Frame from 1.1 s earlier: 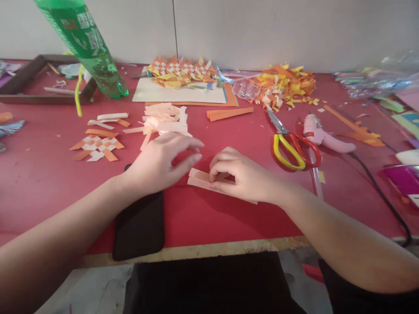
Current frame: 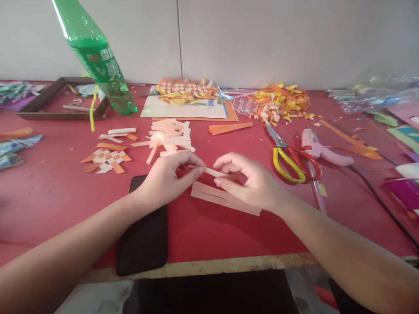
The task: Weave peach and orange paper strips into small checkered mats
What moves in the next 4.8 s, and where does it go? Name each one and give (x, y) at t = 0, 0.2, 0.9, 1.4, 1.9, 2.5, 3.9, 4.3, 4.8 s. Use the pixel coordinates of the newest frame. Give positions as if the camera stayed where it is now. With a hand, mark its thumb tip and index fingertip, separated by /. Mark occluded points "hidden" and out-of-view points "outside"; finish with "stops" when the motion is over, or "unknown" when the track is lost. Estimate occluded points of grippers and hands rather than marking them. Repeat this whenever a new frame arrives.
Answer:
peach paper strip: (224, 175) (220, 177) (211, 170) (213, 168) (214, 160) (175, 141) hidden hidden hidden
peach paper strip: hidden hidden hidden hidden hidden hidden (213, 175) (215, 171) (214, 163)
left hand: (204, 167)/(203, 170) (198, 156)/(198, 159) (204, 163)/(210, 163) (209, 167)/(207, 161) (205, 158)/(201, 158) (165, 135)/(167, 122) (203, 163)/(206, 159) (207, 164)/(207, 161) (204, 159)/(200, 155)
right hand: (218, 180)/(215, 171) (223, 180)/(212, 177) (215, 176)/(230, 172) (218, 173)/(228, 168) (226, 159)/(236, 159) (211, 183)/(218, 180) (220, 180)/(233, 185) (219, 174)/(232, 170) (222, 167)/(232, 162)

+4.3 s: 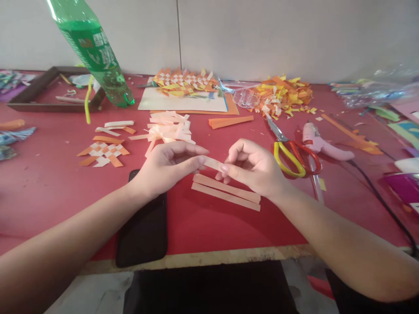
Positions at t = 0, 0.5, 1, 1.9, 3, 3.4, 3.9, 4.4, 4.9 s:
peach paper strip: (215, 164) (215, 157) (212, 153) hidden hidden hidden hidden hidden hidden
peach paper strip: hidden hidden hidden (226, 183) (219, 165) (218, 167) (215, 157) (214, 154) hidden
left hand: (207, 157)/(207, 154) (203, 152)/(200, 148) (202, 148)/(197, 147) (206, 164)/(206, 155) (203, 154)/(209, 156) (215, 169)/(210, 161) (207, 156)/(201, 151) (204, 152)/(198, 150) (164, 129)/(168, 124)
right hand: (220, 167)/(232, 164) (222, 161)/(233, 155) (226, 153)/(235, 154) (212, 177)/(216, 182) (220, 163)/(233, 167) (217, 168)/(233, 167) (223, 160)/(233, 158) (226, 154)/(237, 153) (213, 182)/(218, 179)

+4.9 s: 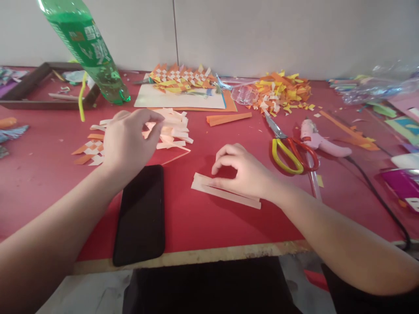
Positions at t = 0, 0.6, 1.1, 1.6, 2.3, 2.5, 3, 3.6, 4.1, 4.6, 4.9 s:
peach paper strip: hidden (223, 177) (222, 180) (210, 160) (212, 155) (214, 151) (216, 154) hidden hidden hidden hidden
peach paper strip: hidden hidden hidden hidden hidden hidden hidden (226, 183) (224, 179) (207, 174) (208, 160)
left hand: (161, 126)/(164, 121) (209, 170)/(207, 164) (200, 149)/(201, 149) (207, 158)/(205, 157) (205, 153)/(201, 149) (203, 150)/(201, 147) (206, 152)/(203, 149) (188, 145)/(190, 129) (205, 167)/(205, 168) (204, 155)/(202, 152) (200, 156)/(203, 155)
right hand: (211, 180)/(216, 176) (210, 173)/(215, 176) (220, 182)/(212, 183) (216, 163)/(228, 160) (218, 157)/(227, 151) (225, 150)/(231, 151) (225, 148)/(238, 149) (210, 182)/(218, 182) (209, 173)/(204, 164) (214, 183)/(221, 187) (216, 163)/(227, 161)

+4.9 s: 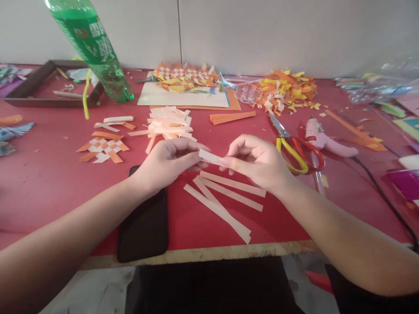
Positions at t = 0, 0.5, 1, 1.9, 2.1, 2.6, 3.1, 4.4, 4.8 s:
peach paper strip: (233, 184) (233, 184) (233, 184) (233, 184) (232, 183) (230, 180) (227, 174) (216, 165) (220, 161)
left hand: (204, 154)/(207, 153) (212, 160)/(206, 153) (210, 154)/(202, 146) (162, 124)/(166, 116) (178, 137)/(187, 128) (215, 178)/(214, 170) (205, 166)/(209, 166) (213, 163)/(215, 158) (217, 160)/(211, 159)
right hand: (220, 161)/(231, 160) (218, 163)/(228, 159) (221, 160)/(231, 156) (212, 180)/(217, 178) (215, 173)/(217, 178) (213, 176)/(219, 177) (216, 172)/(214, 169) (218, 163)/(236, 160) (225, 156)/(233, 155)

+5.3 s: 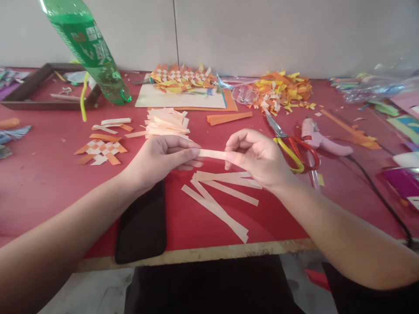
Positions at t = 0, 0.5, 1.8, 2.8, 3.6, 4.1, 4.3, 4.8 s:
peach paper strip: (213, 154) (190, 128) hidden hidden hidden hidden hidden hidden
peach paper strip: (226, 176) (226, 176) (226, 179) (209, 159) (211, 157) (211, 151) (210, 150) hidden
left hand: (203, 150)/(199, 150) (178, 131)/(178, 130) (202, 164)/(205, 165) (206, 155)/(204, 153) (206, 152)/(201, 146) (199, 145)/(193, 140) (198, 145)/(194, 139) (162, 127)/(161, 113)
right hand: (223, 154)/(229, 149) (218, 155)/(225, 152) (216, 166)/(217, 161) (222, 169)/(225, 182) (217, 161)/(225, 156) (221, 155)/(230, 151) (220, 154)/(234, 151) (211, 179)/(217, 179)

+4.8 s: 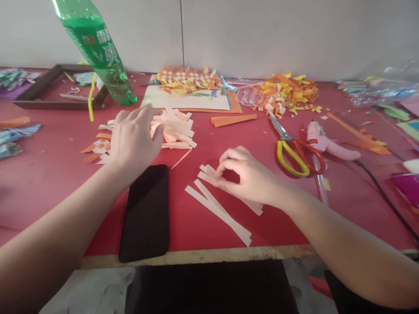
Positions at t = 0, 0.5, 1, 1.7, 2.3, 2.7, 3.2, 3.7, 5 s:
peach paper strip: (229, 185) (228, 184) (227, 183) (214, 166) (217, 162) (219, 159) (219, 153) (174, 119) hidden
peach paper strip: hidden hidden hidden (233, 187) (233, 187) (233, 187) (233, 187) (233, 187) (221, 161)
left hand: (167, 128)/(166, 114) (214, 180)/(211, 176) (212, 175)/(211, 169) (211, 155)/(209, 149) (216, 167)/(209, 158) (214, 161)/(208, 154) (209, 150)/(203, 151) (169, 125)/(171, 116) (212, 155)/(203, 156)
right hand: (215, 181)/(221, 181) (213, 179)/(221, 177) (218, 177)/(223, 176) (222, 163)/(236, 163) (224, 160)/(231, 161) (225, 159)/(232, 157) (228, 152)/(242, 148) (214, 175)/(223, 172) (225, 167)/(223, 179)

